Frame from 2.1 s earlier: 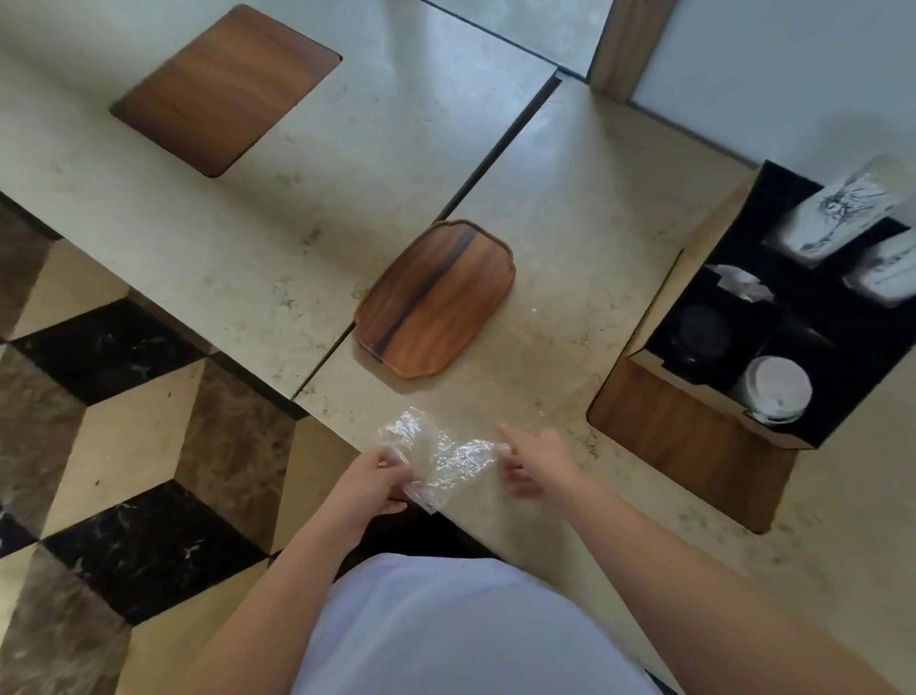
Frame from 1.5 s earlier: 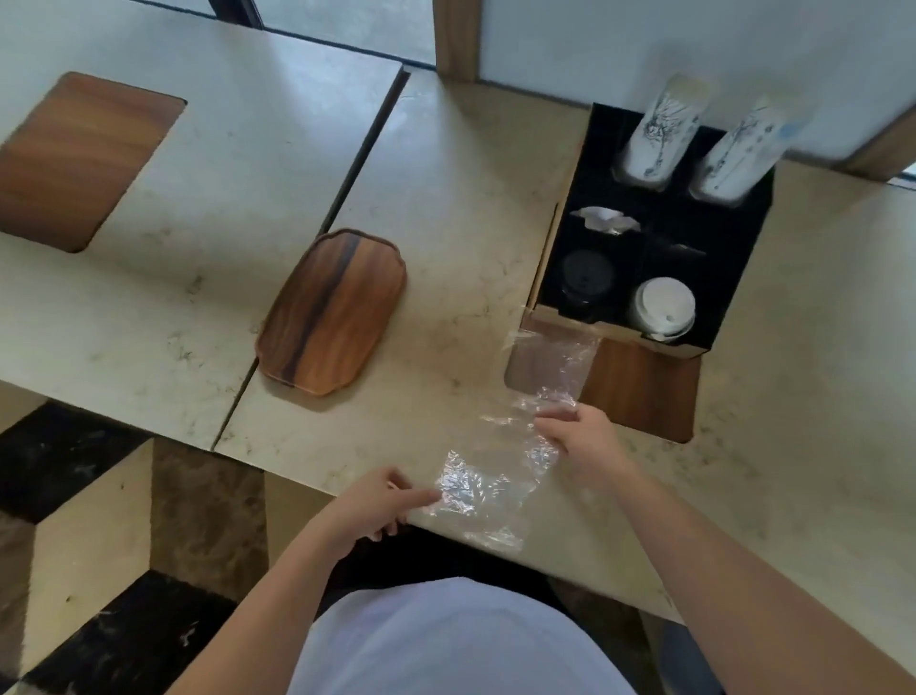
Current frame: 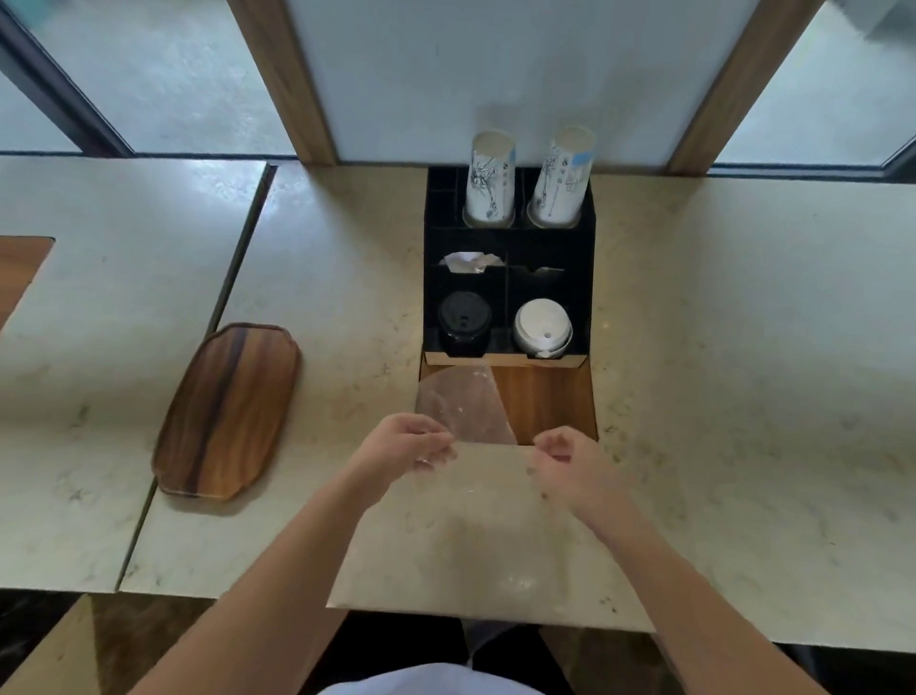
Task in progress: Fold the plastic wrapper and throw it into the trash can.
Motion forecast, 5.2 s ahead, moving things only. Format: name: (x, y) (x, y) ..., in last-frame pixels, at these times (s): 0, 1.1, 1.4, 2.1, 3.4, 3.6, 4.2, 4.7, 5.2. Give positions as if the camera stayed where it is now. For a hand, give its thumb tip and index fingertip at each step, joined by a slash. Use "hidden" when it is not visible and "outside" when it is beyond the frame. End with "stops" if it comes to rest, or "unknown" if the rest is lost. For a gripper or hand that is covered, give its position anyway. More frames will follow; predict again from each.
clear plastic wrapper: (484, 480) (470, 532) (472, 537) (464, 536) (475, 544) (474, 544) (478, 549) stops
left hand: (449, 438)/(453, 442) (431, 422)/(436, 432) (417, 443)/(428, 434) (444, 425)/(439, 407) (434, 459)/(432, 460) (436, 449)/(433, 451) (425, 451)/(426, 458) (410, 478)/(428, 473) (430, 462)/(430, 449)
right hand: (524, 450)/(531, 446) (518, 427)/(520, 435) (527, 439)/(521, 438) (488, 435)/(497, 417) (502, 455)/(501, 457) (495, 452)/(498, 455) (509, 454)/(512, 458) (517, 465)/(513, 469) (496, 465)/(498, 452)

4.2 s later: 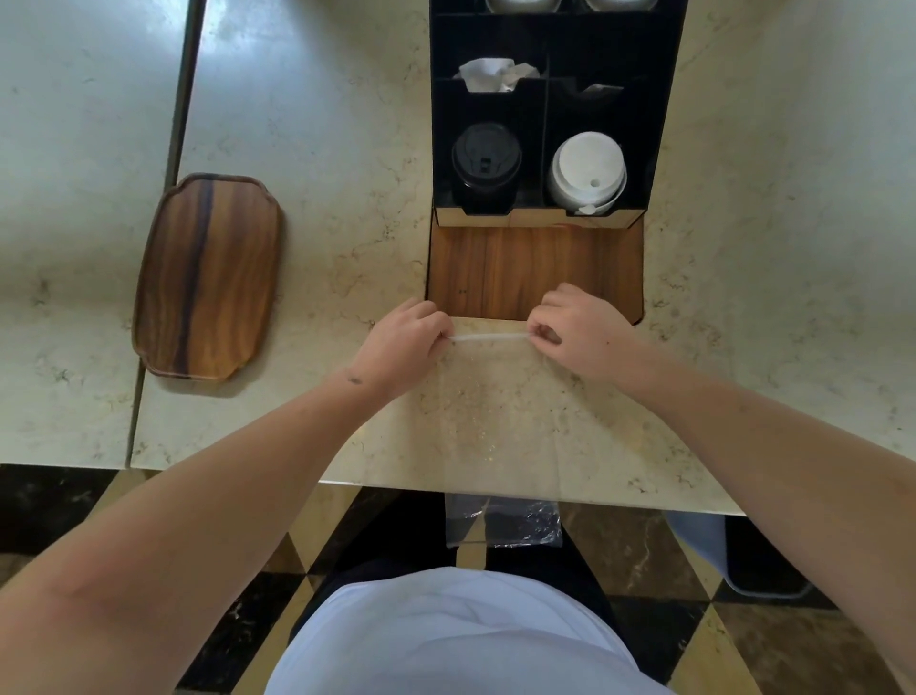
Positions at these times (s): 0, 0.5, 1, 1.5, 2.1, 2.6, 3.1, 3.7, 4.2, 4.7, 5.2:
clear plastic wrapper: (499, 434) (501, 438) (497, 438) (498, 444) (503, 441) (512, 440) (510, 443) (509, 443) (509, 444) (512, 452) (517, 460)
left hand: (439, 331)/(440, 339) (423, 361)/(444, 355) (446, 343)/(444, 329) (424, 364)/(431, 367) (476, 349)/(473, 336) (464, 349)/(461, 346) (457, 355)/(463, 360) (446, 372)/(454, 375) (464, 361)/(463, 355) (452, 377)/(455, 385) (445, 396)/(448, 399)
right hand: (537, 334)/(540, 339) (546, 347)/(541, 351) (521, 347)/(524, 333) (533, 350)/(536, 358) (555, 359)/(554, 366) (522, 350)/(524, 333) (539, 358)/(536, 361) (562, 369)/(564, 376) (550, 369)/(548, 365) (562, 379)/(564, 386) (572, 392)/(577, 400)

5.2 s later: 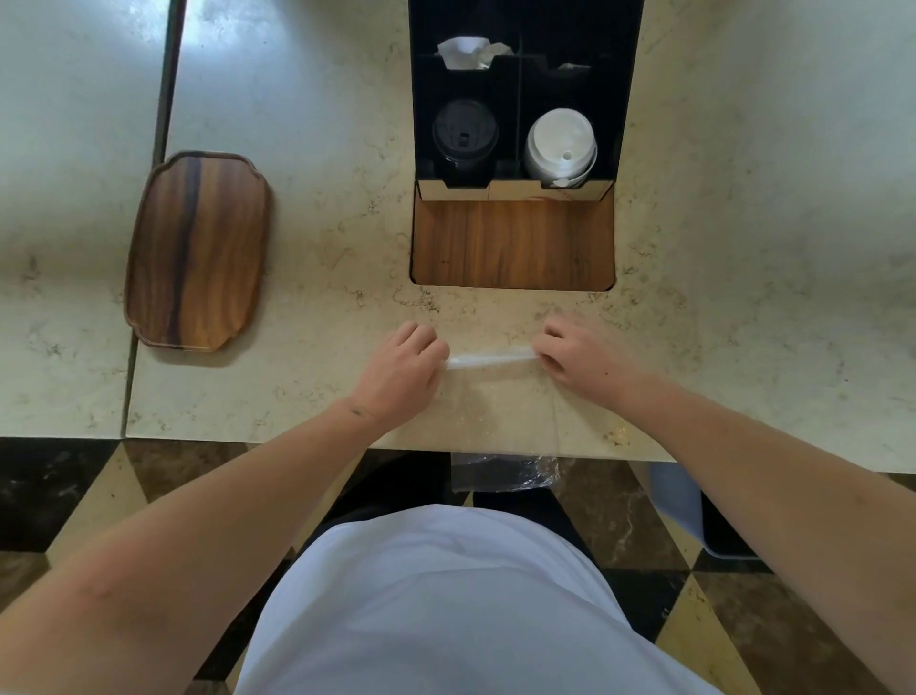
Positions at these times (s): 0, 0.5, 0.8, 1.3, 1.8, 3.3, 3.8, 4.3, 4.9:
left hand: (431, 359)/(433, 362) (472, 354)/(469, 360) (465, 351)/(471, 334) (460, 349)/(462, 349) (438, 374)/(448, 373) (432, 402)/(442, 393) (456, 386)/(459, 366) (449, 386)/(451, 384) (455, 405)/(446, 407)
right hand: (549, 352)/(555, 359) (545, 351)/(549, 356) (516, 350)/(517, 330) (524, 354)/(522, 353) (544, 371)/(537, 380) (539, 394)/(531, 390) (520, 381)/(518, 374) (526, 386)/(530, 390) (532, 414)/(531, 400)

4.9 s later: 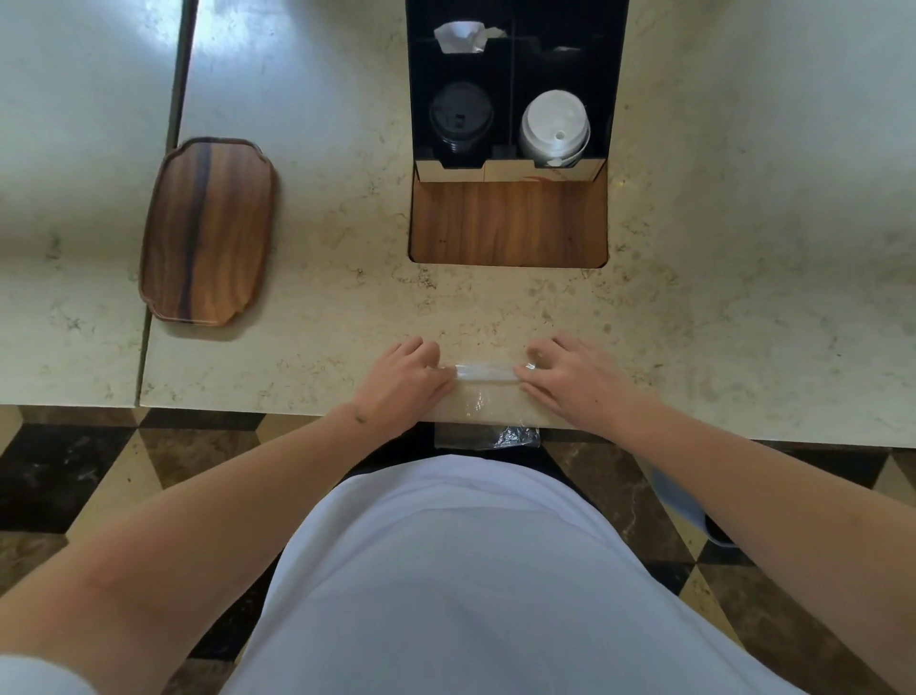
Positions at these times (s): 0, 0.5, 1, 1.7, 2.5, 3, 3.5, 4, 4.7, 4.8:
left hand: (450, 376)/(442, 380) (458, 363)/(453, 361) (445, 362)/(449, 365) (442, 384)/(436, 387) (439, 382)/(433, 388) (439, 398)/(432, 403) (444, 375)/(452, 371) (437, 372)/(446, 373) (422, 409)/(434, 391) (439, 402)/(433, 397)
right hand: (525, 386)/(524, 374) (471, 371)/(479, 368) (522, 369)/(521, 373) (537, 396)/(530, 379) (530, 385)/(533, 388) (534, 408)/(526, 384) (494, 389)/(498, 373) (497, 377)/(500, 379) (533, 405)/(528, 389) (516, 391)/(529, 396)

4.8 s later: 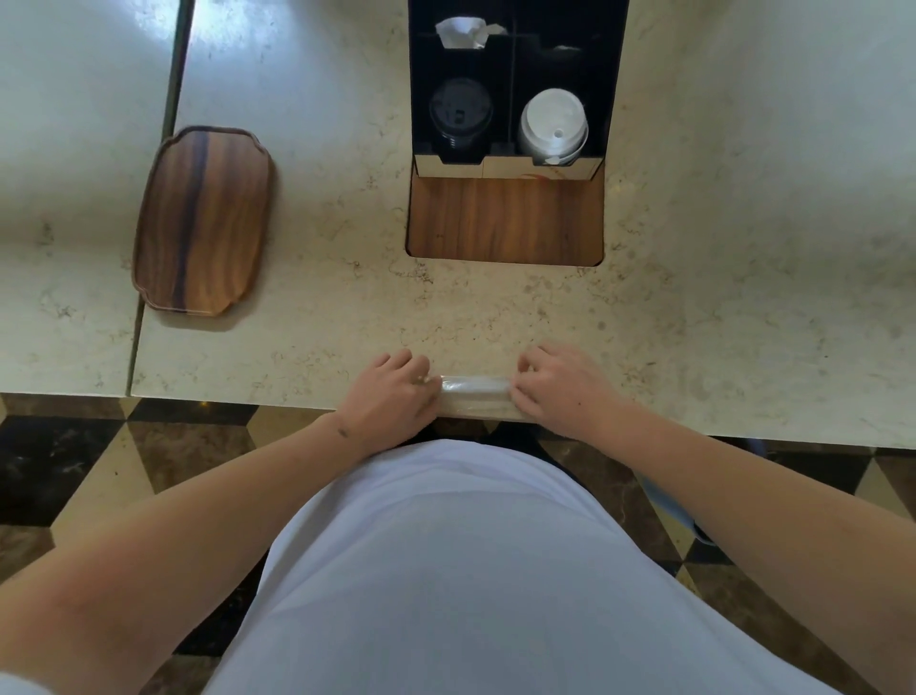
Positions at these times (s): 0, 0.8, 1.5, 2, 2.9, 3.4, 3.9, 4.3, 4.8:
clear plastic wrapper: (477, 390) (478, 399) (475, 402) (493, 376) (723, 402) (864, 495) outside outside outside
left hand: (434, 396)/(428, 391) (448, 388)/(446, 392) (443, 397)/(440, 394) (481, 368)/(486, 378) (634, 355)/(629, 368) (753, 413)/(744, 420) (840, 466)/(859, 444) (878, 476)/outside (889, 463)/outside
right hand: (510, 385)/(524, 391) (506, 394)/(510, 395) (500, 408)/(510, 397) (485, 376)/(493, 387) (710, 395)/(694, 390) (814, 515)/(798, 498) (857, 615)/(841, 603) (841, 599)/(830, 594) (804, 543)/(796, 542)

